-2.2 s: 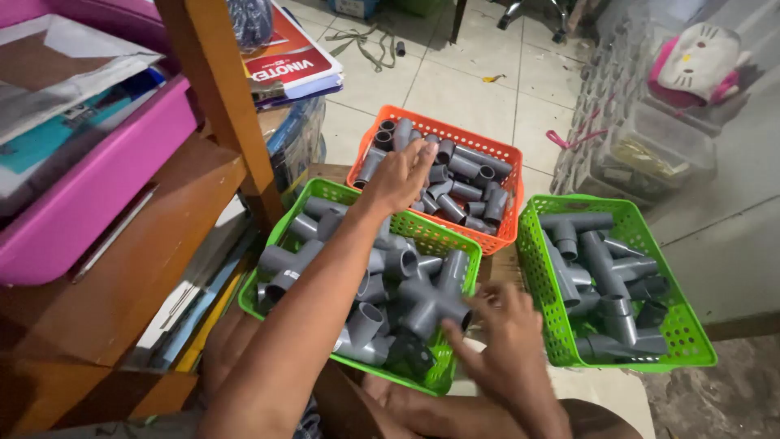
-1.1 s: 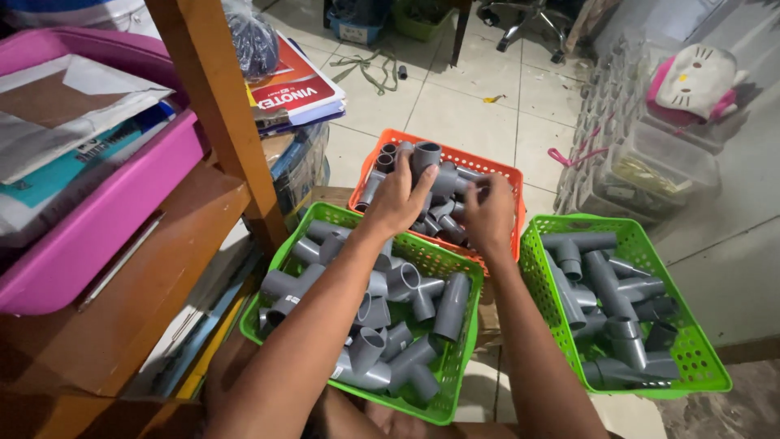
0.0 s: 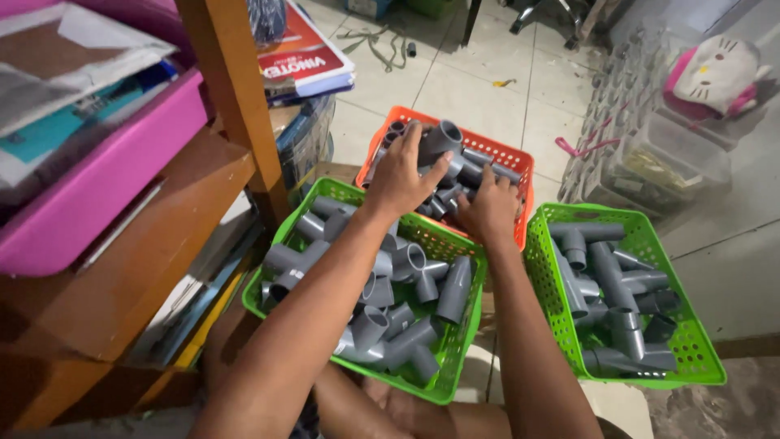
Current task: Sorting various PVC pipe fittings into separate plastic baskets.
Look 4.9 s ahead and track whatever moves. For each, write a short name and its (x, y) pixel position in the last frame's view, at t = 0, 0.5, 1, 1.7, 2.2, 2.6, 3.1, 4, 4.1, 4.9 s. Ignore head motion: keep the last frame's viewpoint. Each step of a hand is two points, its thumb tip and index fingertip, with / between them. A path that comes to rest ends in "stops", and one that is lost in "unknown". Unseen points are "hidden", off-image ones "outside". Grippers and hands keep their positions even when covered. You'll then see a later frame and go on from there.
gray PVC tee fitting: (441, 149) (443, 151) (448, 153) (445, 152) (447, 154) (449, 155) (451, 182) (445, 161) (443, 158) (437, 163)
short gray PVC pipe: hidden hidden hidden hidden hidden (500, 165) (496, 168) hidden hidden (474, 183)
left hand: (447, 161)/(431, 132) (452, 161)/(436, 130) (454, 163)/(438, 134) (454, 170)/(438, 135) (452, 166)/(442, 133) (456, 175)/(450, 136) (463, 199)/(457, 169) (450, 164)/(446, 113) (445, 157)/(443, 103) (434, 151)/(435, 109)
right hand: (460, 199)/(489, 168) (472, 197)/(492, 181) (471, 203)/(492, 187) (463, 199)/(485, 185) (462, 195)/(483, 181) (517, 165)/(507, 164) (520, 164)/(500, 154) (471, 184)/(482, 176) (456, 201)/(477, 183) (500, 162)/(478, 170)

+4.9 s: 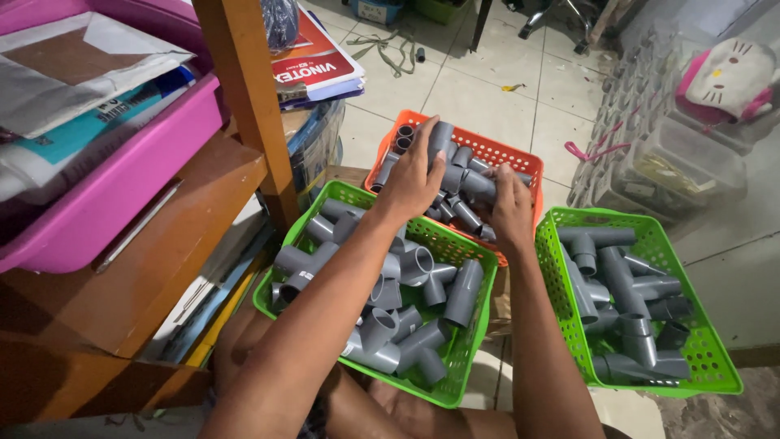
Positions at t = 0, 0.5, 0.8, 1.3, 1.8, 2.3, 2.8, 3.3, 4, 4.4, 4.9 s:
gray PVC tee fitting: (444, 166) (446, 170) (450, 176) (446, 159) (443, 151) (440, 147) (441, 145) (461, 157) (674, 222) (664, 256) (653, 249)
short gray PVC pipe: (480, 187) (472, 186) (454, 166) (419, 127) (405, 130) (403, 131) (401, 128) (433, 136) (714, 197) hidden hidden
short gray PVC pipe: hidden hidden hidden (471, 186) (473, 181) (475, 168) (473, 180) hidden hidden hidden hidden
left hand: (440, 154)/(441, 112) (441, 158)/(443, 114) (450, 166)/(452, 122) (437, 146)/(415, 116) (429, 133)/(396, 122) (427, 133)/(396, 127) (426, 128)/(398, 125) (449, 145)/(434, 124) (449, 145)/(444, 129) (449, 147)/(443, 133) (454, 152)/(451, 162)
right hand: (506, 165)/(485, 173) (489, 172)/(472, 181) (477, 174)/(471, 182) (477, 192)/(492, 179) (467, 192)/(475, 188) (481, 179)/(477, 165) (478, 185)/(468, 175) (471, 176)/(461, 180) (669, 249)/(693, 235) (663, 277)/(684, 255) (492, 301)/(489, 273)

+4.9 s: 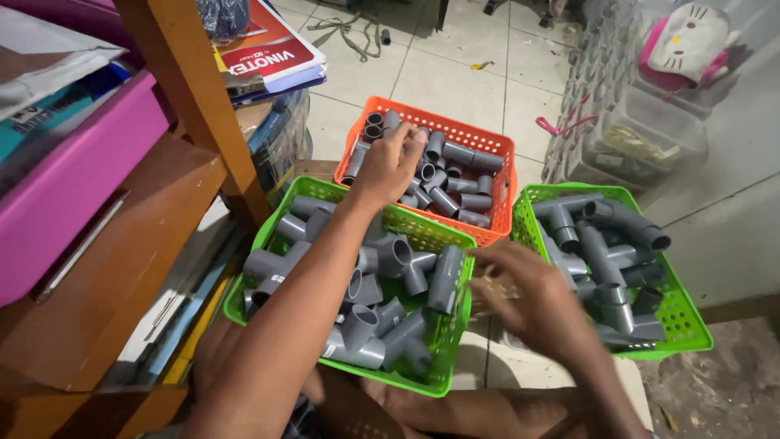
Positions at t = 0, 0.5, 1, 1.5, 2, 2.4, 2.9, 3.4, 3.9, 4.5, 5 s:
gray PVC tee fitting: (445, 280) (444, 279) (460, 264) (426, 142) (409, 122) (410, 129) (408, 128) (425, 150) (429, 156) (406, 135) (410, 139)
short gray PVC pipe: hidden hidden hidden hidden hidden hidden (448, 165) (468, 146) (456, 151) hidden hidden
left hand: (423, 136)/(421, 146) (424, 141)/(420, 142) (426, 136)/(422, 154) (447, 154)/(431, 139) (425, 129)/(404, 107) (426, 140)/(407, 112) (418, 144)/(408, 109) (429, 171)/(431, 133) (426, 177)/(432, 141) (409, 134)/(394, 76) (413, 139)/(401, 92)
right hand: (472, 285)/(467, 257) (444, 283)/(465, 248) (480, 258)/(486, 248) (454, 129)/(461, 127) (419, 179)/(429, 160) (407, 196)/(415, 180) (433, 171)/(438, 165) (491, 146)/(480, 144) (468, 141)/(457, 133) (425, 178)/(431, 173) (420, 179)/(438, 171)

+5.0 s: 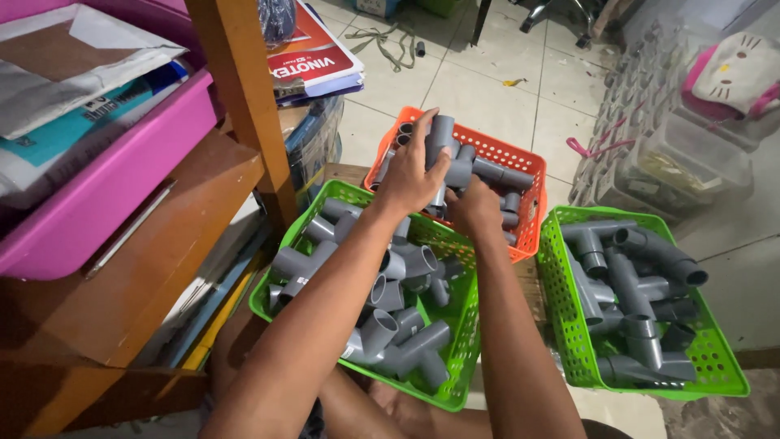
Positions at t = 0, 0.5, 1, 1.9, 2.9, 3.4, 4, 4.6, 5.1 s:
gray PVC tee fitting: (442, 154) (438, 150) (429, 151) (433, 156) (430, 153) (433, 157) (432, 142) (450, 154) (403, 116)
short gray PVC pipe: hidden hidden (419, 114) (423, 119) (419, 113) (424, 122) (404, 122) (443, 127) (381, 97)
short gray PVC pipe: hidden hidden hidden (478, 160) (476, 160) (462, 161) hidden hidden hidden
left hand: (446, 153)/(437, 107) (441, 147)/(429, 103) (430, 139)/(410, 98) (431, 144)/(413, 100) (427, 136)/(409, 96) (432, 143)/(414, 102) (428, 140)/(396, 109) (458, 166)/(443, 108) (407, 121)/(365, 82)
right hand: (447, 193)/(466, 186) (456, 185)/(469, 176) (444, 191)/(460, 186) (496, 161)/(489, 159) (496, 165)/(482, 150) (463, 160)/(468, 135) (445, 172)/(447, 151) (476, 168)/(487, 138) (420, 200)/(427, 179)

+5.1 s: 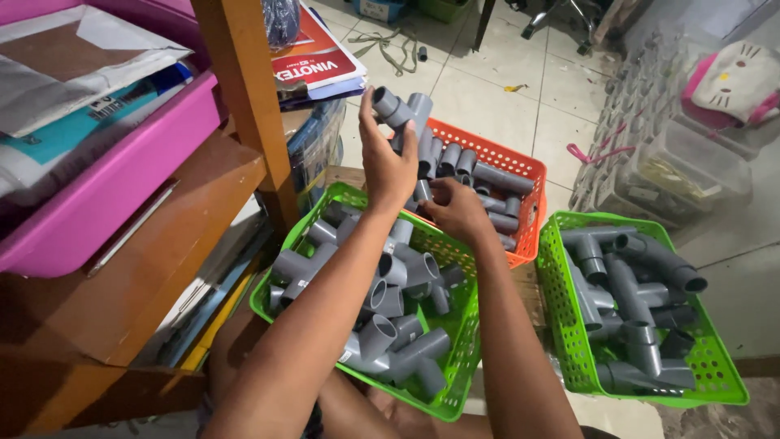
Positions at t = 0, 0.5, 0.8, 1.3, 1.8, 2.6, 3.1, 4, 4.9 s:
gray PVC tee fitting: (407, 119) (455, 161) (457, 174) (458, 182) (461, 159) (567, 194) (741, 315) (673, 323) (673, 323)
gray PVC tee fitting with label: (372, 349) (372, 349) (372, 349) (372, 349) (372, 349) (372, 349) (372, 349) (372, 349) (488, 222)
short gray PVC pipe: (385, 100) (447, 131) (451, 138) (454, 147) (452, 132) (596, 182) (700, 319) (657, 295) (657, 295)
short gray PVC pipe: (424, 193) (497, 163) (499, 175) (493, 183) hidden hidden hidden hidden hidden
left hand: (411, 124)/(370, 86) (457, 167)/(445, 117) (456, 167)/(450, 123) (456, 175)/(452, 132) (455, 155)/(450, 118) (448, 151)/(451, 151) (452, 155)/(453, 154) (450, 158)/(452, 157) (449, 140)/(463, 171)
right hand: (422, 203)/(429, 183) (521, 158)/(510, 166) (525, 164)/(502, 176) (505, 168)/(492, 178) (462, 158)/(498, 150) (543, 200)/(555, 194) (703, 338)/outside (448, 367)/(442, 319) (513, 223)/(512, 226)

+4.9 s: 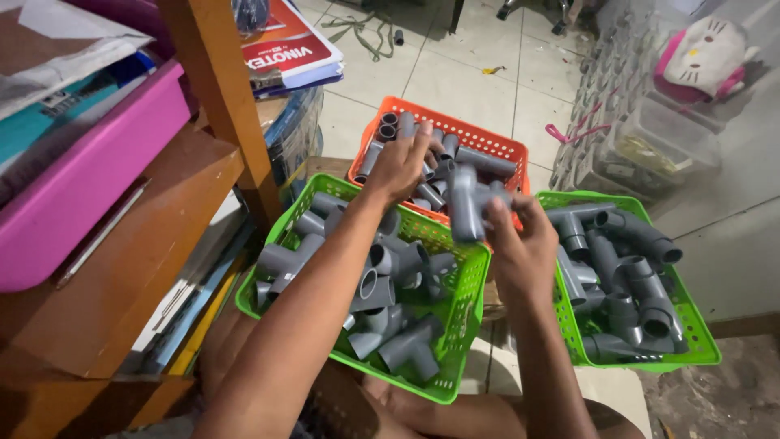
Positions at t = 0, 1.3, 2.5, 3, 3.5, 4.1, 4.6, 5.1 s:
gray PVC tee fitting with label: (472, 205) (417, 124) (418, 125) (417, 125) (419, 129) (431, 147) stops
short gray PVC pipe: hidden hidden hidden hidden (447, 159) (481, 136) (474, 144) (461, 135)
left hand: (429, 123)/(445, 155) (432, 128)/(410, 110) (431, 130)/(407, 110) (433, 129)/(410, 112) (430, 137)/(412, 109) (440, 162)/(430, 130) stops
right hand: (497, 205)/(496, 207) (415, 178)/(429, 159) (414, 179)/(422, 166) (424, 172)/(415, 166) (430, 154)/(441, 144) (493, 140)/(488, 136) (488, 147)/(486, 132) (479, 141)/(481, 108)

